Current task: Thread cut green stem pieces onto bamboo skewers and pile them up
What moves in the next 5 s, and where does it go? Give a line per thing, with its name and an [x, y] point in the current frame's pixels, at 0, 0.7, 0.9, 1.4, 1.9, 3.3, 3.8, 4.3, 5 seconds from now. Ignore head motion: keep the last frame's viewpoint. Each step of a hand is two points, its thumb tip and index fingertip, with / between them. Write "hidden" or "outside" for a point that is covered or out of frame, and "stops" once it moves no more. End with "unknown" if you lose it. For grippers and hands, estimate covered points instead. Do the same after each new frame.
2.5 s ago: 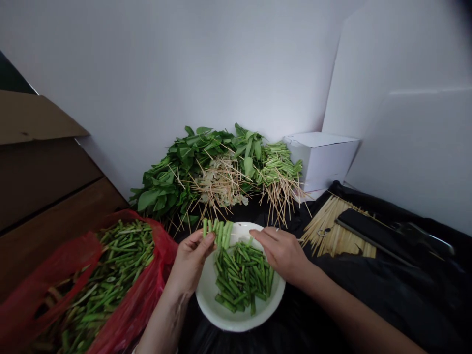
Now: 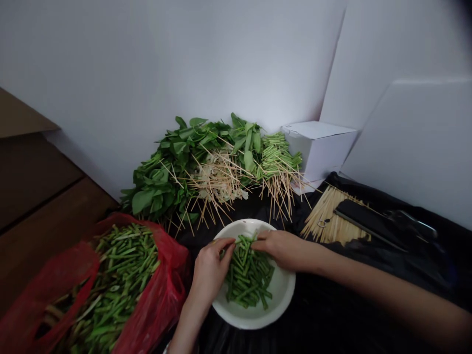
bamboo skewer: hidden hidden hidden hidden hidden hidden hidden [355, 271] [277, 232]
left hand: [232, 245]/[237, 241] [231, 244]/[234, 237] [231, 245]/[234, 237] [232, 244]/[234, 238] [243, 255]/[245, 251] [233, 317]/[244, 306] [233, 242]/[235, 246] [238, 245]/[239, 244] [228, 237]/[225, 230]

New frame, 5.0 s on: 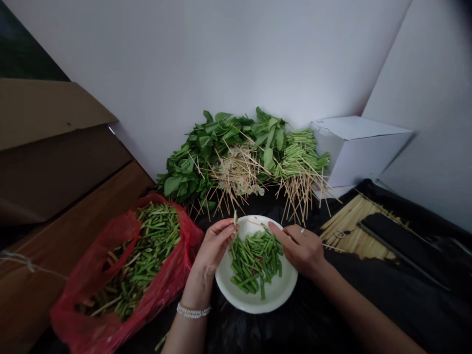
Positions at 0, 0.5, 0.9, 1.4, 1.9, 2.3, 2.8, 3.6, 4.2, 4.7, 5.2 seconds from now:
cut green stem piece: [235, 220] [238, 221] [240, 222] [241, 224] [259, 235] [268, 230] stops
left hand: [236, 228]/[235, 221] [238, 228]/[237, 222] [239, 229]/[238, 223] [242, 232]/[239, 225] [259, 240]/[255, 235] [245, 243]/[249, 241] [246, 255]/[249, 258] [238, 228]/[238, 225] [239, 228]/[240, 224] [240, 230]/[238, 228] [243, 230]/[242, 229]
right hand: [286, 237]/[268, 226] [285, 240]/[269, 230] [285, 240]/[269, 231] [283, 241]/[269, 232] [278, 245]/[267, 236] [282, 239]/[272, 231] [282, 239]/[271, 232] stops

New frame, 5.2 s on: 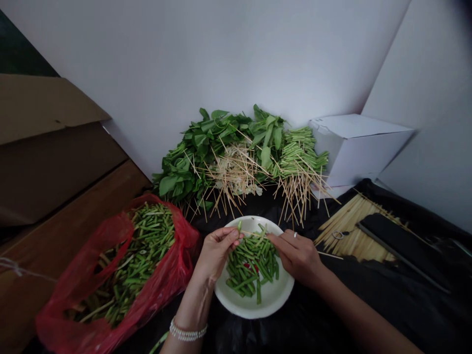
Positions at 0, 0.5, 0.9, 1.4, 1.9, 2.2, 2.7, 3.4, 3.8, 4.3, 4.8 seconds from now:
cut green stem piece: [239, 229] [259, 236] stops
cut green stem piece: hidden hidden hidden [240, 234] [235, 226] [235, 225] [235, 224] [242, 230] [258, 237] stops
left hand: [240, 232]/[238, 231] [258, 248]/[258, 239] [243, 255]/[250, 258] [242, 238]/[242, 235] [239, 235]/[238, 225] [238, 234]/[237, 225] [236, 234]/[235, 225] [244, 237]/[241, 233] [258, 244]/[254, 240] [247, 252]/[254, 251] [246, 247]/[249, 248]

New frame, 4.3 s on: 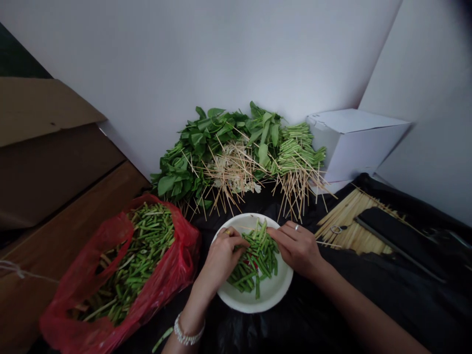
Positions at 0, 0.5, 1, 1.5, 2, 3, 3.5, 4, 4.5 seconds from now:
cut green stem piece: hidden hidden [234, 226] [236, 228] [240, 227] [253, 227] [252, 229] stops
left hand: [246, 248]/[253, 248] [245, 244]/[248, 244] [236, 230]/[236, 226] [238, 231]/[238, 226] [244, 232]/[240, 229] [240, 248]/[245, 252] [236, 230]/[235, 225] [237, 231]/[235, 224] [244, 235]/[239, 230]

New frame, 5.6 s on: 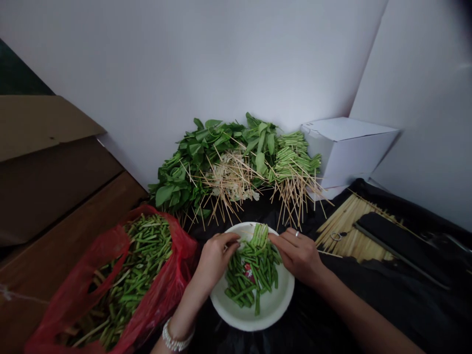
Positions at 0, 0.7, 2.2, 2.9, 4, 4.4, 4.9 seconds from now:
cut green stem piece: [265, 236] [264, 240] [270, 231] [266, 236] [264, 243] [259, 238] [256, 231]
cut green stem piece: [263, 235] [261, 239] [267, 230] [263, 235] [261, 243] [257, 237] [253, 230]
cut green stem piece: [260, 234] [258, 238] [265, 229] [261, 234] [258, 242] [255, 237] [251, 229]
cut green stem piece: [257, 234] [255, 237] [262, 228] [258, 234] [255, 242] [252, 236] [248, 228]
cut green stem piece: [255, 233] [253, 237] [260, 227] [256, 233] [253, 241] [250, 235] [245, 227]
cut green stem piece: hidden [238, 229] [258, 225] [254, 232] [250, 240] [247, 234] [243, 226]
cut green stem piece: hidden hidden hidden [241, 235] [248, 239] [245, 233] [241, 225]
left hand: [239, 244]/[242, 241] [238, 236]/[238, 230] [258, 254]/[261, 250] [243, 243]/[243, 237] [251, 245]/[247, 240] [247, 241]/[244, 236] [242, 248]/[250, 248]

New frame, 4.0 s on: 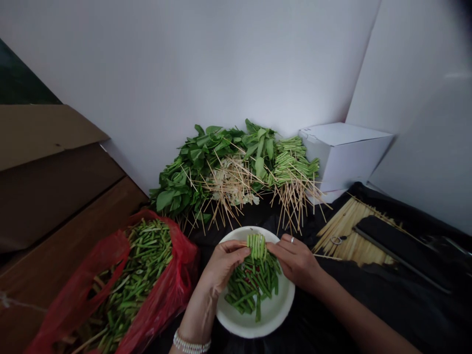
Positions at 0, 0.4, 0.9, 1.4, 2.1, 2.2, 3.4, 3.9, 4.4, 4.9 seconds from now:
bamboo skewer: [283, 251] [278, 247] [281, 244] [283, 243] [280, 246] [280, 247] [279, 247] [279, 247] [265, 234] [299, 161]
cut green stem piece: [264, 247] [260, 242] [257, 234] [257, 233] [254, 238] [254, 239] [254, 241] [254, 242] [235, 226] hidden
cut green stem piece: [261, 247] [257, 241] [254, 233] [254, 232] [251, 237] [251, 238] [251, 241] [251, 241] [232, 225] hidden
cut green stem piece: [259, 246] [255, 241] [251, 232] [252, 231] [248, 237] [248, 238] [248, 240] [248, 241] [229, 225] hidden
cut green stem piece: [256, 246] [252, 240] [249, 231] [249, 230] [246, 236] [245, 237] [245, 240] [245, 240] [226, 224] hidden
cut green stem piece: [254, 245] [250, 239] [246, 230] [247, 229] [243, 236] [242, 237] [243, 239] [242, 240] [224, 223] hidden
cut green stem piece: [251, 244] [248, 238] [244, 229] [244, 228] [241, 235] [240, 236] [240, 238] [240, 239] [222, 222] hidden
cut green stem piece: [249, 243] [245, 237] [241, 228] [241, 227] [238, 235] [237, 236] [238, 238] [237, 238] [220, 220] hidden
cut green stem piece: hidden hidden hidden hidden [226, 234] [226, 234] [228, 232] [234, 235] [217, 219] hidden
left hand: [251, 249]/[247, 244] [248, 244]/[245, 240] [243, 252]/[250, 252] [249, 254]/[255, 253] [229, 238]/[229, 228] [230, 239]/[230, 230] [229, 238]/[224, 236] [235, 241]/[232, 238] [221, 229]/[221, 228] [229, 240]/[227, 229]
right hand: [277, 250]/[265, 246] [275, 249]/[265, 242] [279, 244]/[269, 238] [279, 243]/[270, 237] [280, 247]/[268, 240] [279, 248]/[267, 241] [278, 249]/[266, 243] [278, 250]/[266, 245] [279, 240]/[272, 236] [334, 184]/[325, 182]

